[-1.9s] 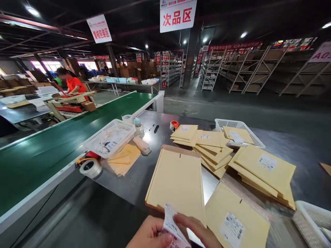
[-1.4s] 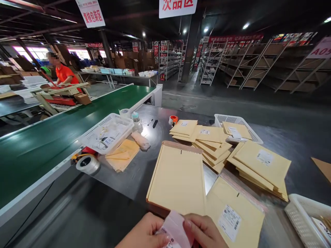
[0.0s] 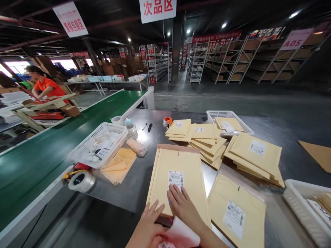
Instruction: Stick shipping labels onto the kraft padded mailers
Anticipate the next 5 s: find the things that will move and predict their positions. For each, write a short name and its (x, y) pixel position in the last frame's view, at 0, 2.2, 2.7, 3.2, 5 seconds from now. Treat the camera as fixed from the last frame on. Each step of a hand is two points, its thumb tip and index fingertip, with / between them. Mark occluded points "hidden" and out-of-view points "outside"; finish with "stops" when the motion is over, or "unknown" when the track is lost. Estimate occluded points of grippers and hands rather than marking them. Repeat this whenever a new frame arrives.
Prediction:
strip of shipping labels: (178, 236) hidden (174, 210) hidden (174, 216)
kraft padded mailer: hidden (176, 179) (176, 179) (178, 178) (238, 210)
white shipping label: hidden (176, 185) (172, 179) (177, 180) (234, 215)
right hand: (174, 207)/(166, 196) (180, 167)/(179, 169) (171, 180)/(169, 168) (173, 203)/(167, 190) (178, 172)/(175, 173)

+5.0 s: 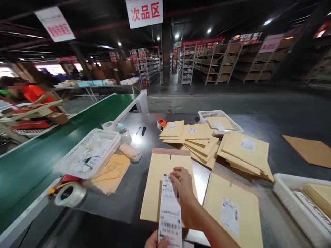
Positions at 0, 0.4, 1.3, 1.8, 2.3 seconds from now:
strip of shipping labels: (170, 224) hidden hidden hidden (186, 247)
kraft padded mailer: (168, 185) (168, 185) (187, 165) (240, 216) (257, 228)
white shipping label: (170, 193) (166, 188) (190, 169) (236, 217) (252, 230)
right hand: (172, 176)/(170, 177) (168, 182)/(167, 171) (199, 197)/(193, 183) (223, 227)/(219, 219) (193, 226)/(192, 222)

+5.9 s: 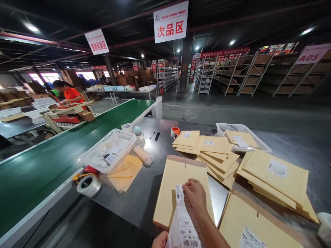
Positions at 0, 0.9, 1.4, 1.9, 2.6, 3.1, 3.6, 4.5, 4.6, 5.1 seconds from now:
strip of shipping labels: (184, 231) outside outside outside (169, 230) outside outside (169, 220) (169, 223) (164, 219)
kraft padded mailer: (184, 193) (184, 193) (188, 198) outside (264, 236) stops
white shipping label: (182, 205) (182, 208) (191, 197) outside stops
white shipping label: hidden hidden hidden hidden hidden hidden hidden (179, 191) (182, 194) (185, 199)
right hand: (186, 184)/(185, 188) (177, 202)/(179, 185) (195, 220)/(187, 205) outside outside outside outside (181, 192)/(180, 181) (176, 200)/(171, 186) (172, 246)/(172, 202)

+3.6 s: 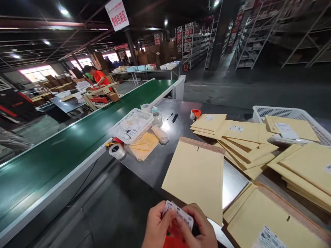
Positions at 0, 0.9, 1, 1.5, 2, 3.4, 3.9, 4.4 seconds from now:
strip of shipping labels: (178, 216) (177, 189) (177, 191) (173, 187) (185, 203) (185, 210) (173, 190) (181, 205)
kraft padded mailer: (195, 176) (195, 176) (195, 176) (195, 176) (281, 228) (286, 244) stops
white shipping label: hidden (191, 170) (193, 173) (196, 177) outside (277, 247) stops
left hand: (174, 208)/(172, 218) (176, 203)/(179, 202) (176, 196)/(180, 197) (171, 195)/(175, 192) (180, 204)/(184, 197) (183, 216)/(185, 220) (173, 184)/(176, 188) (171, 205)/(178, 208)
right hand: (178, 218)/(179, 221) (193, 171)/(194, 162) (187, 177)/(183, 164) (178, 208)/(183, 177) outside/(306, 242) (201, 164)/(198, 166) (188, 180)/(188, 166) (186, 194)/(182, 187)

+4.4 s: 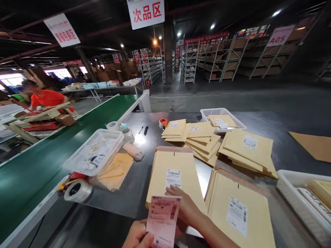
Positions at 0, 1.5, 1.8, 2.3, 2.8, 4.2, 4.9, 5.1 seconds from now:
strip of shipping labels: (163, 222) (177, 228) (178, 220) (166, 213) (156, 208) (177, 221) (170, 218) (165, 209)
kraft padded mailer: (174, 180) (241, 213) (241, 213) (241, 213) (241, 213) hidden hidden hidden
white shipping label: (173, 182) (236, 225) (236, 225) (236, 225) (236, 225) hidden hidden hidden
white shipping label: hidden hidden (175, 199) (171, 185) (236, 217) stops
left hand: (153, 227)/(161, 227) (174, 215)/(170, 200) (169, 198)/(165, 210) unknown
right hand: (167, 206)/(162, 200) (183, 208)/(179, 210) (176, 181)/(177, 185) (175, 171)/(174, 165) (167, 204)/(166, 182) (185, 199)/(183, 200) (172, 169)/(171, 172) (173, 171)/(171, 168)

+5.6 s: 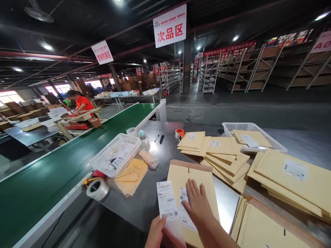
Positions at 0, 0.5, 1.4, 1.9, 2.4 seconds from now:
strip of shipping labels: (169, 209) (171, 227) outside outside hidden
kraft padded mailer: (192, 200) (193, 202) outside stops
white shipping label: (187, 208) (191, 193) outside stops
white shipping label: hidden hidden hidden (194, 230) (185, 207)
left hand: (166, 215)/(173, 214) (165, 234)/(171, 239) outside (191, 233)/(193, 239) unknown
right hand: (184, 204)/(185, 187) (197, 205)/(189, 197) (224, 239)/(223, 231) (195, 208)/(195, 213) (187, 196)/(185, 187)

